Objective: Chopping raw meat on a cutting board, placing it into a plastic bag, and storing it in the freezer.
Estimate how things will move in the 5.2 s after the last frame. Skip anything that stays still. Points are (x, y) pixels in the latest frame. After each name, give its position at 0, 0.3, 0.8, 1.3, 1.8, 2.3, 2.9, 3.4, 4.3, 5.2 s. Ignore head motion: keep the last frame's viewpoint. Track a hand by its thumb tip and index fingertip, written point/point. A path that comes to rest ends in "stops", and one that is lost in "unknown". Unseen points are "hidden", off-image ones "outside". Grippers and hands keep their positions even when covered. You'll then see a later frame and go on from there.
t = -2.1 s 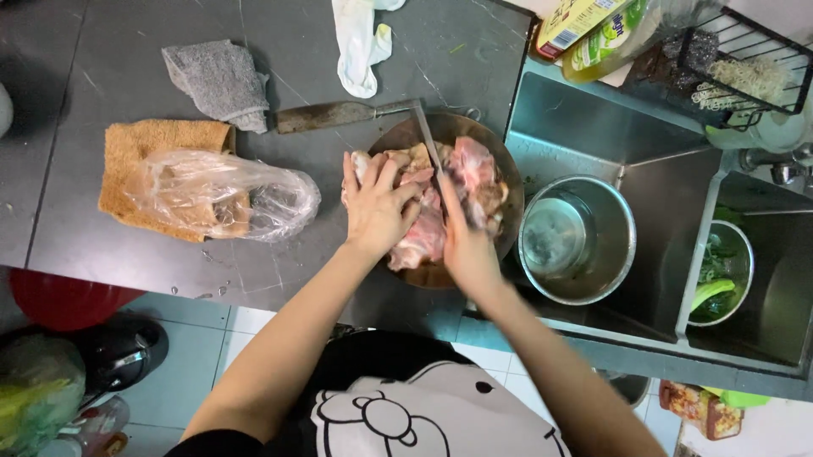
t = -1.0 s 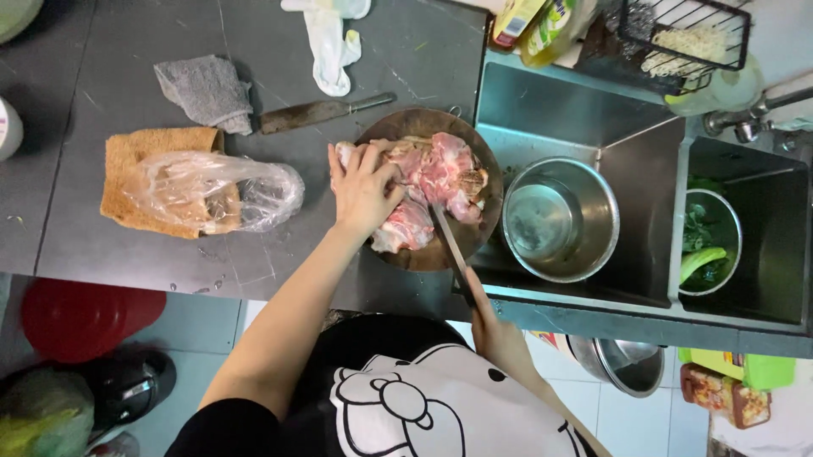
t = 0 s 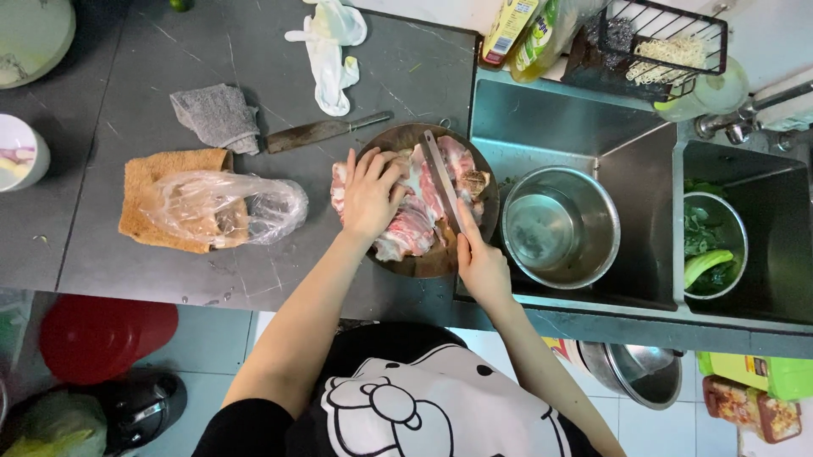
cleaver with wooden handle: (443, 188) (442, 180) (447, 178) (452, 179) (457, 182) (435, 187) (430, 187) (425, 188) (426, 161) (457, 182)
large raw meat piece with skin: (401, 221) (401, 225) (376, 197) (385, 185) (385, 180) (381, 172) (376, 170) (372, 165) (375, 167) (393, 214)
left hand: (403, 186)/(404, 177) (423, 204)/(401, 180) (439, 250)/(442, 238) (434, 245)/(421, 236) (427, 227)/(423, 211) (420, 227)/(416, 203) (415, 221)/(413, 196) (413, 213)/(411, 189) (412, 210)/(415, 189) (421, 179)/(412, 120)
right hand: (460, 239)/(459, 202) (462, 233)/(458, 196) (464, 228)/(463, 191) (469, 233)/(470, 196) (471, 238)/(474, 201) (438, 249)/(445, 209) (429, 252)/(436, 211) (435, 269)/(430, 221) (431, 232)/(432, 190) (453, 240)/(473, 196)

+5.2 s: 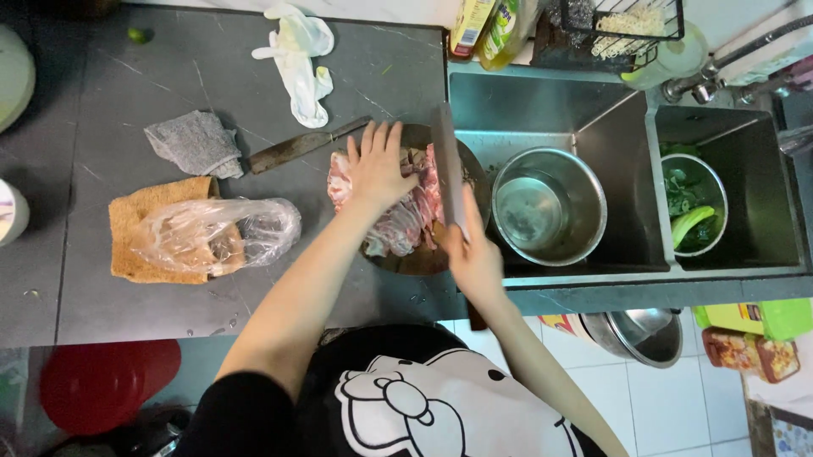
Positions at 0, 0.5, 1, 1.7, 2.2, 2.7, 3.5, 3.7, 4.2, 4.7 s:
cleaver with wooden handle: (450, 178) (470, 150) (410, 180) (395, 167) (384, 163) (374, 152) (418, 190) (386, 159) (403, 176) (421, 199)
large raw meat piece with skin: (391, 218) (393, 223) (392, 226) (390, 229) (396, 229) (395, 230) (403, 230) (402, 230) (404, 232) (400, 236)
left hand: (413, 181)/(397, 125) (385, 187)/(378, 157) (384, 191)/(368, 160) (389, 195)/(375, 164) (394, 203)/(373, 168) (392, 202)/(378, 169) stops
right hand: (454, 233)/(468, 189) (473, 199)/(485, 161) (442, 218)/(430, 189) (431, 218)/(413, 182) (431, 219)/(407, 183) (421, 205)/(397, 173) (456, 235)/(432, 201) (432, 216)/(410, 179) (449, 234)/(430, 203) (463, 247)/(437, 209)

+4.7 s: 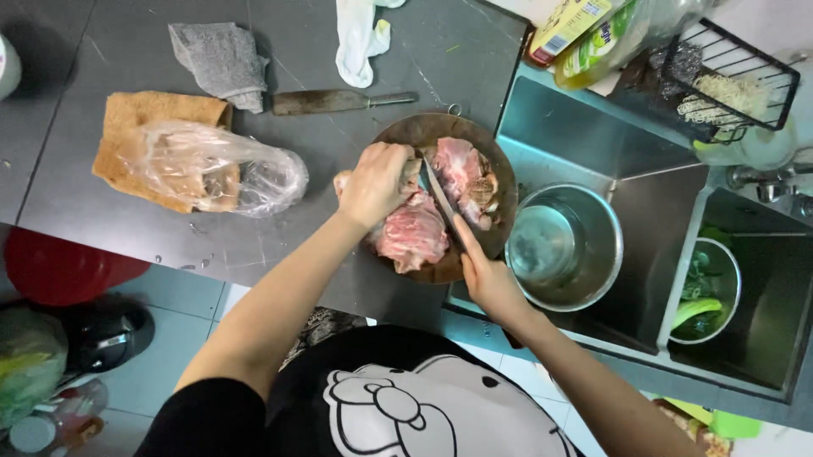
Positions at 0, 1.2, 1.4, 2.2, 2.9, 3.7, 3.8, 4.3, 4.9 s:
cleaver with wooden handle: (441, 199) (430, 167) (428, 164) (427, 156) (427, 156) (421, 147) (437, 175) (440, 185) (438, 177)
left hand: (413, 192)/(409, 156) (410, 162)/(400, 140) (409, 162)/(399, 140) (413, 170)/(407, 155) (408, 158)/(407, 151) (405, 156)/(406, 147) (410, 165)/(411, 152) (422, 185)/(416, 163) (418, 185)/(415, 171)
right hand: (467, 263)/(455, 216) (455, 230)/(448, 191) (452, 234)/(444, 193) (455, 226)/(445, 180) (465, 231)/(457, 196) (458, 221)/(441, 172) (469, 239)/(456, 195) (474, 255)/(454, 207) (463, 239)/(457, 194)

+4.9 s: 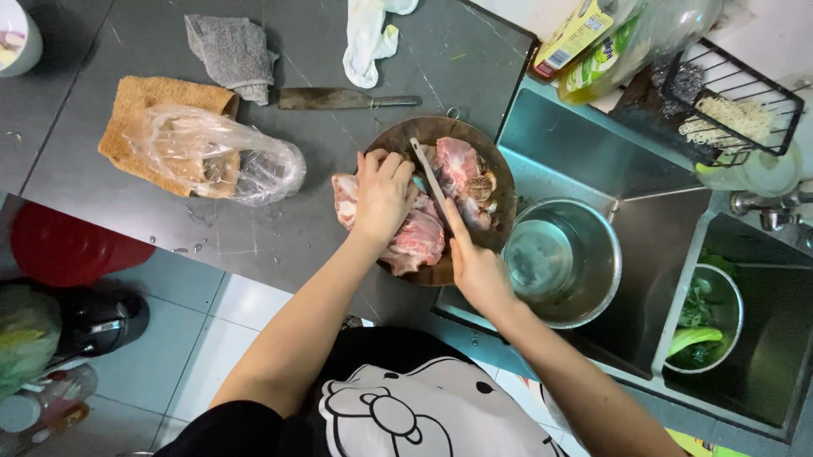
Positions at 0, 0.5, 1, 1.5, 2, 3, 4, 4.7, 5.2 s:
cleaver with wooden handle: (432, 182) (417, 150) (415, 153) (427, 174) (435, 221) (428, 195) (445, 196) (434, 194) (438, 158)
large raw meat piece with skin: (409, 232) (405, 232) (401, 233) (397, 235) (395, 237) (401, 239) (406, 224) (391, 227) (368, 209)
smaller raw meat piece: (465, 179) (465, 179) (465, 179) (465, 179) (465, 179) (465, 179) (546, 266) stops
clear plastic bag: (222, 154) (222, 154) (222, 154) (222, 154) (222, 154) (222, 154) (222, 154) (227, 146) (235, 139)
left hand: (412, 189)/(411, 175) (416, 192)/(416, 175) (417, 197)/(418, 187) (413, 196)/(417, 192) (394, 196)/(395, 201) (377, 209)/(394, 197) (393, 203)/(397, 158) (246, 193)/(237, 173) (158, 110)/(127, 109)
right hand: (454, 245)/(450, 200) (442, 221)/(436, 172) (442, 228)/(434, 175) (448, 252)/(438, 204) (457, 295)/(450, 243) (441, 254)/(439, 234) (549, 264)/(560, 264) (469, 269)/(474, 230) (364, 260)/(370, 185)

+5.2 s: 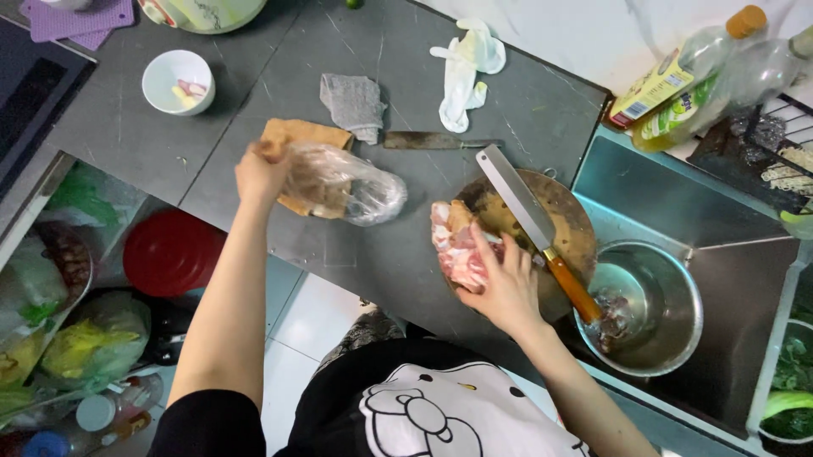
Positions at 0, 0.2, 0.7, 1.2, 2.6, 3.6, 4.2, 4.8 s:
large raw meat piece with skin: (462, 246) (469, 231) (408, 243) (370, 210) (385, 226) (361, 217) (375, 219) (362, 243)
clear plastic bag: (340, 182) (360, 193) (368, 212) (376, 218) (378, 232) (373, 218) (380, 217) (370, 243)
left hand: (295, 156)/(271, 154) (302, 169)/(298, 167) (325, 205)/(325, 202) (330, 231)/(322, 208) (320, 274)/(319, 274) (288, 232)/(292, 223) (319, 179)/(317, 176) (385, 194)/(392, 193)
right hand: (458, 291)/(472, 225) (460, 260)/(488, 202) (417, 226)/(407, 239) (349, 188)/(396, 197) (432, 206)/(432, 199) (460, 202)/(458, 164) (436, 196)/(440, 178) (343, 202)/(324, 198)

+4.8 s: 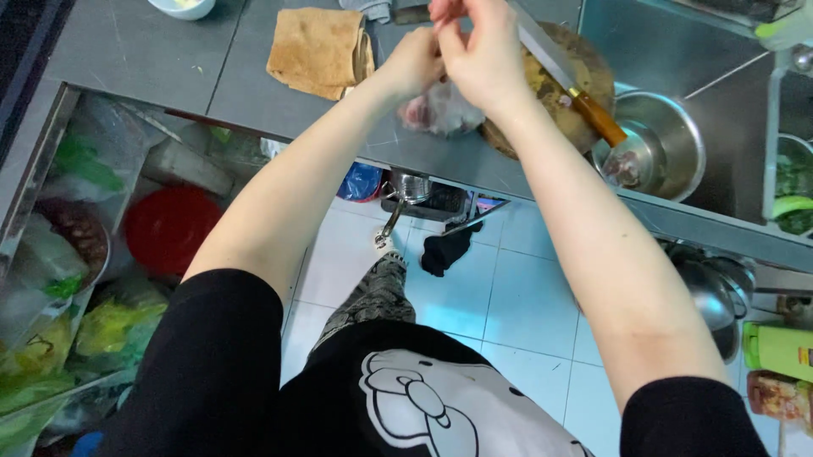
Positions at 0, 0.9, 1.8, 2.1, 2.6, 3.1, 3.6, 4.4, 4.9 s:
large raw meat piece with skin: (434, 110) (423, 126) (442, 131) (440, 130) (447, 136) (442, 143) (445, 143) (469, 130) (447, 124)
clear plastic bag: (442, 109) (423, 118) (443, 125) (441, 126) (445, 130) (444, 136) (446, 136) (469, 125) (448, 116)
left hand: (447, 63)/(453, 62) (434, 94)/(423, 71) (430, 89)/(426, 92) (425, 90)/(420, 96) (429, 113)/(422, 89) (391, 128)/(392, 121) (402, 107)/(411, 99) (468, 88)/(462, 96) (445, 102)/(440, 96)
right hand: (447, 24)/(435, 14) (435, 108)/(441, 96) (436, 97)/(433, 82) (428, 95)/(428, 90) (437, 88)/(437, 83) (474, 123)/(479, 120) (482, 102)/(479, 90) (473, 93)/(463, 73) (469, 115)/(465, 114)

